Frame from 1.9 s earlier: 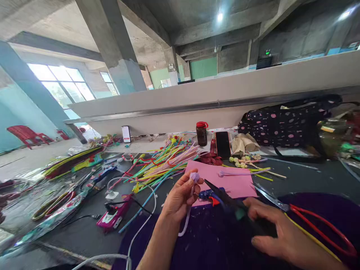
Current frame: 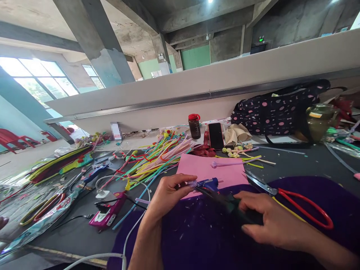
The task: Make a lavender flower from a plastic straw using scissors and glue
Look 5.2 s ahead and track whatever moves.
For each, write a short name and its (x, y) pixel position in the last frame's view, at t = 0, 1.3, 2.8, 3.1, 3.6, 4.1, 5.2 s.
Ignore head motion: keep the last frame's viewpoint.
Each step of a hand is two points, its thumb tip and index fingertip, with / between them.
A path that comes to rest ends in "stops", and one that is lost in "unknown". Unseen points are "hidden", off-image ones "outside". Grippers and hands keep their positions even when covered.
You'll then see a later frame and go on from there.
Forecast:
lavender plastic straw flower: (192, 184) (188, 175) (190, 177) (190, 177) (190, 177) (190, 177) (188, 175)
left hand: (195, 188)/(197, 179) (188, 177)/(190, 169) (191, 182)/(190, 171) (192, 182)/(191, 172) (191, 182)/(190, 172) (193, 180)/(193, 171) (188, 179)/(188, 169)
right hand: (250, 227)/(247, 224) (252, 230)/(250, 221) (250, 232)/(249, 222) (250, 233)/(250, 224) (248, 229)/(248, 225) (250, 230)/(248, 225) (255, 243)/(245, 229)

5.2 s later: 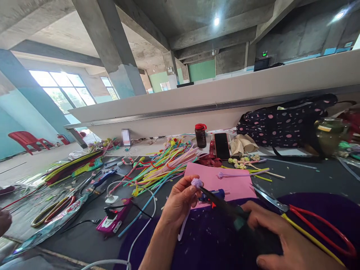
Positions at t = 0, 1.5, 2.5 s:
right hand: (267, 261)/(256, 244) (265, 254)/(258, 241) (263, 250)/(256, 242)

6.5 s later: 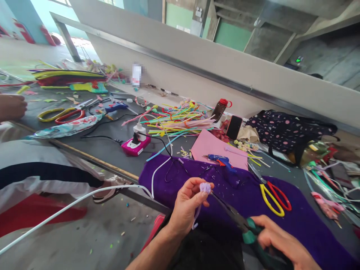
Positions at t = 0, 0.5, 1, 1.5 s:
green-handled scissors: hidden (247, 228) (241, 223) (242, 221)

